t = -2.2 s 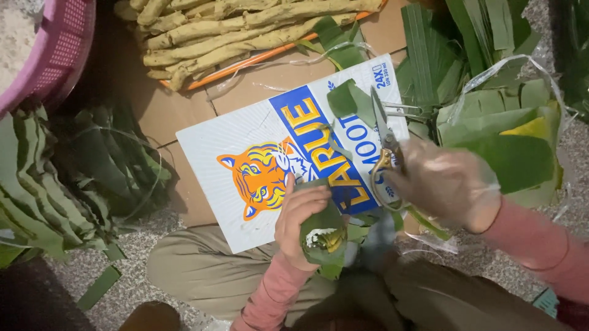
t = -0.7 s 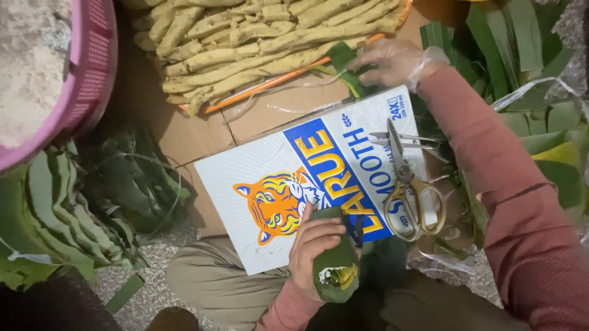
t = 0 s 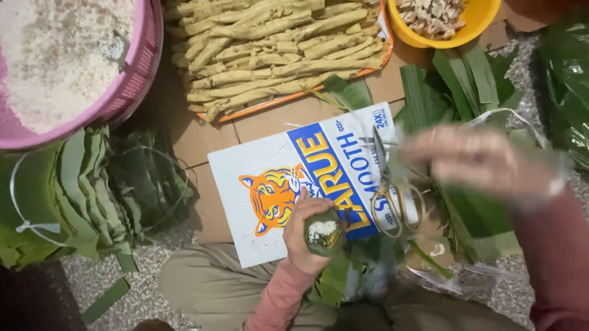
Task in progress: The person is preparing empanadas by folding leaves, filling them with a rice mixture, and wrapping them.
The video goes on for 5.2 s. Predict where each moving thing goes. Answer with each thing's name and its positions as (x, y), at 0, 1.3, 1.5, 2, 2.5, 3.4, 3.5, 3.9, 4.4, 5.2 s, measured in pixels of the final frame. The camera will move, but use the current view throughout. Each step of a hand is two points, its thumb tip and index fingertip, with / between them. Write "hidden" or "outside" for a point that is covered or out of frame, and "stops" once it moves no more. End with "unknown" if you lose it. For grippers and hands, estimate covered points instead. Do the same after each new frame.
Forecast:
leaf-wrapped rice roll: (324, 233) (334, 242) (338, 246) (345, 240) (348, 239) (345, 236) (343, 234) (343, 236) (345, 237) (333, 238)
left hand: (347, 227)/(326, 209) (356, 239)/(336, 206) (356, 237)/(341, 209) (358, 231)/(346, 207) (362, 236)/(345, 208) (361, 231)/(343, 205) (360, 231)/(341, 205) (362, 231)/(341, 204) (365, 233)/(344, 206) (357, 231)/(335, 208)
right hand: (444, 169)/(416, 152) (346, 241)/(331, 215) (344, 245)/(330, 224) (357, 241)/(337, 215) (363, 236)/(351, 211) (369, 239)/(362, 223) (368, 238)/(364, 225) (354, 233)/(347, 212) (368, 233)/(369, 220) (348, 245)/(334, 214)

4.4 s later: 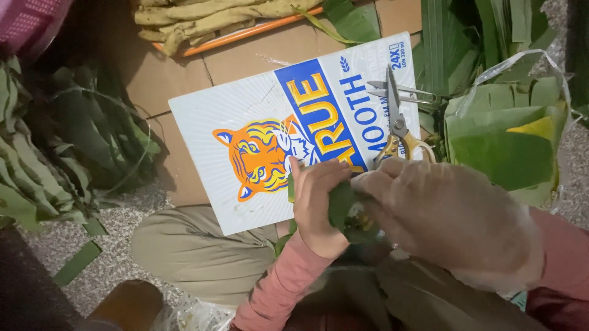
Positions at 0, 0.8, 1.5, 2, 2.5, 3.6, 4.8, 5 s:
leaf-wrapped rice roll: (349, 211) (334, 213) (327, 207) (321, 201) (324, 197) (312, 185) (316, 192) (314, 192)
left hand: (372, 206)/(350, 175) (365, 205)/(338, 177) (329, 205)/(330, 179) (311, 224)/(327, 175) (326, 207)/(330, 182) (311, 208)/(315, 180) (306, 210)/(299, 183) (305, 209)/(298, 182)
right hand: (377, 207)/(378, 191) (352, 220)/(336, 184) (352, 207)/(331, 185) (345, 205)/(336, 187) (348, 194)/(322, 175) (323, 198)/(305, 193) (427, 63)/(455, 50) (442, 59)/(456, 53)

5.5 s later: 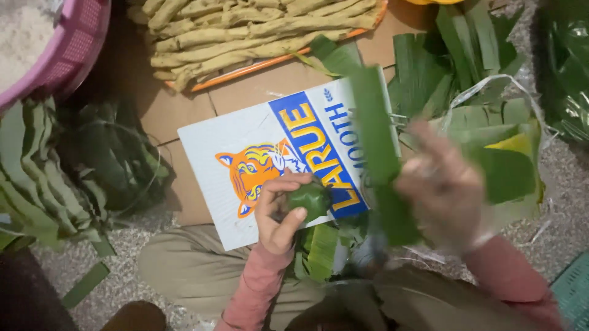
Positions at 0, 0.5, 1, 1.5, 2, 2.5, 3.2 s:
leaf-wrapped rice roll: (309, 201) (295, 210) (301, 209) (306, 218) (301, 205) (296, 207) (289, 206)
banana leaf strip: (381, 152) (317, 211) (308, 198) (304, 221) (299, 208) (295, 209) hidden
banana leaf strip: hidden hidden hidden hidden (405, 67) (486, 47) (312, 212)
left hand: (304, 211)/(296, 190) (300, 215)/(294, 193) (303, 223)/(289, 170) (315, 232)/(316, 202) (309, 220)/(304, 189) (298, 222)/(303, 193) (303, 221)/(317, 202)
right hand: (402, 179)/(412, 129) (325, 232)/(311, 210) (323, 229)/(306, 194) (329, 221)/(310, 182) (401, 96)/(425, 80) (465, 79)/(487, 93) (327, 219)/(311, 204)

